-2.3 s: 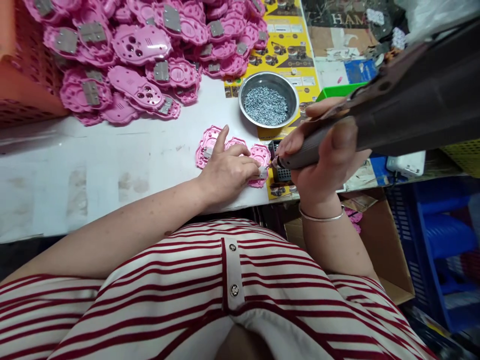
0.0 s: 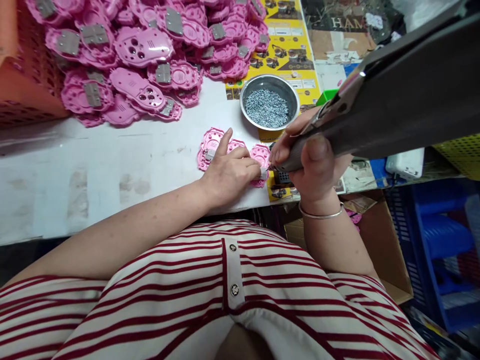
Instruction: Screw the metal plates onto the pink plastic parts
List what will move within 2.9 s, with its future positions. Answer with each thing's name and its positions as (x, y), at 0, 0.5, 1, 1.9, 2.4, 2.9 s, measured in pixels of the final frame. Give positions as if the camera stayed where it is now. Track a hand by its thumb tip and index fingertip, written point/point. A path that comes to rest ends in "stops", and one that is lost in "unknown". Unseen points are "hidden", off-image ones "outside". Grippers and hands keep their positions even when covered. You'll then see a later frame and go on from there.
grey electric screwdriver: hidden hidden hidden (370, 143) (367, 159) (370, 156)
left hand: (252, 166)/(254, 174) (261, 171)/(260, 173) (260, 175)/(260, 177) stops

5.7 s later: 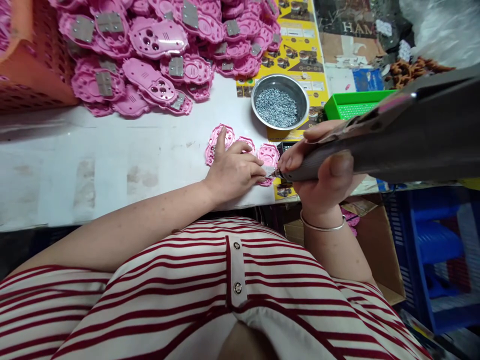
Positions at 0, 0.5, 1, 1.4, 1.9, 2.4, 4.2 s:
grey electric screwdriver: hidden hidden (389, 163) (383, 155) (383, 149) (387, 149) (396, 174)
left hand: (266, 176)/(267, 176) (269, 180)/(264, 177) (271, 183)/(262, 180) (265, 184)/(265, 164) (267, 183)/(266, 166) (268, 183)/(266, 168) (272, 183)/(270, 181)

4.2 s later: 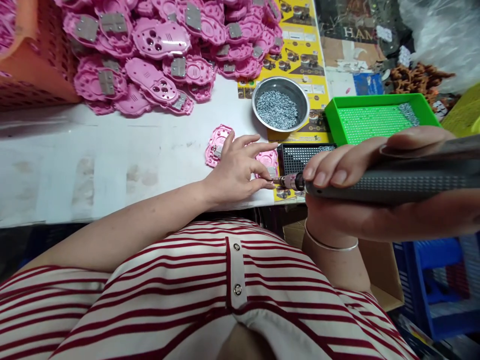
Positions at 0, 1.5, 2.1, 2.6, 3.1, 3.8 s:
grey electric screwdriver: (394, 176) (380, 104) (386, 157) (392, 162) (384, 163) (383, 164)
left hand: (271, 184)/(269, 182) (266, 185)/(263, 172) (246, 177)/(243, 157) (244, 164)/(244, 161) (247, 177)/(240, 165) (239, 160)/(242, 165)
right hand: (460, 183)/(376, 136) (297, 126)/(277, 131) (413, 155)/(390, 131) (413, 160)/(395, 141) (402, 152)/(405, 134) (408, 157)/(399, 135)

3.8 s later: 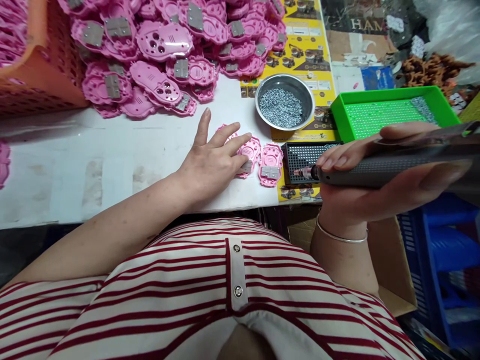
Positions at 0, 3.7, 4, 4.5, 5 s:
grey electric screwdriver: (396, 163) (371, 143) (365, 133) (362, 116) (371, 93)
left hand: (243, 160)/(246, 165) (252, 171)/(254, 164) (253, 169)/(252, 167) stops
right hand: (424, 156)/(413, 132) (373, 140)/(343, 108) (359, 130)/(321, 110) (332, 120)/(301, 109) (299, 116)/(281, 122)

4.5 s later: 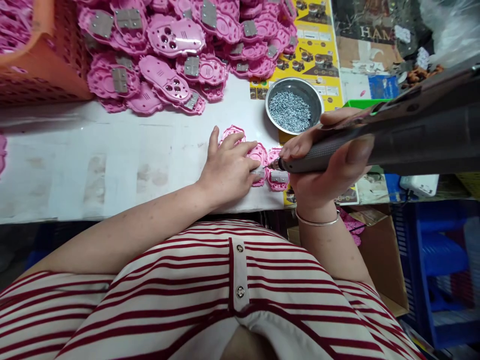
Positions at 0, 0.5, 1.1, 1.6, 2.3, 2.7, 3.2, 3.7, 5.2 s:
grey electric screwdriver: (386, 132) (396, 110) (450, 150) (441, 156) (419, 177) (390, 165) (384, 148) (405, 154) hidden
left hand: (258, 170)/(258, 171) (258, 170)/(260, 172) (259, 172)/(258, 173) (263, 176)/(266, 160) (267, 187)/(268, 170) (257, 181)/(258, 165) (257, 181)/(261, 166) (256, 180)/(257, 168) (269, 184)/(269, 180)
right hand: (355, 134)/(320, 119) (319, 127)/(297, 130) (462, 131)/(415, 117) outside/(425, 122) (447, 179)/(369, 133) (378, 163)/(331, 137) (337, 161)/(312, 135) (352, 160)/(315, 130) unknown

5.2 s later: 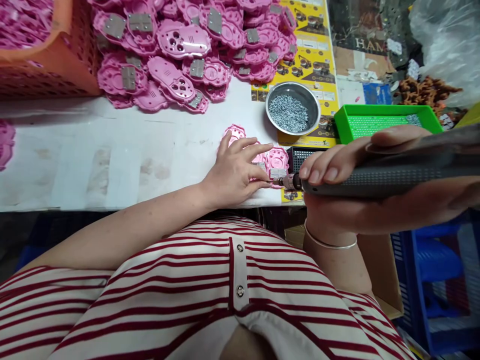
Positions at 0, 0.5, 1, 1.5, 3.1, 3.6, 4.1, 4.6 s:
grey electric screwdriver: hidden (366, 147) (362, 137) (364, 152) hidden (431, 136) (417, 152) (378, 156)
left hand: (267, 182)/(268, 178) (260, 180)/(257, 166) (259, 183)/(259, 162) (261, 180)/(256, 173) (259, 180)/(258, 166) (257, 183)/(256, 168) (263, 185)/(265, 158) (266, 180)/(267, 166)

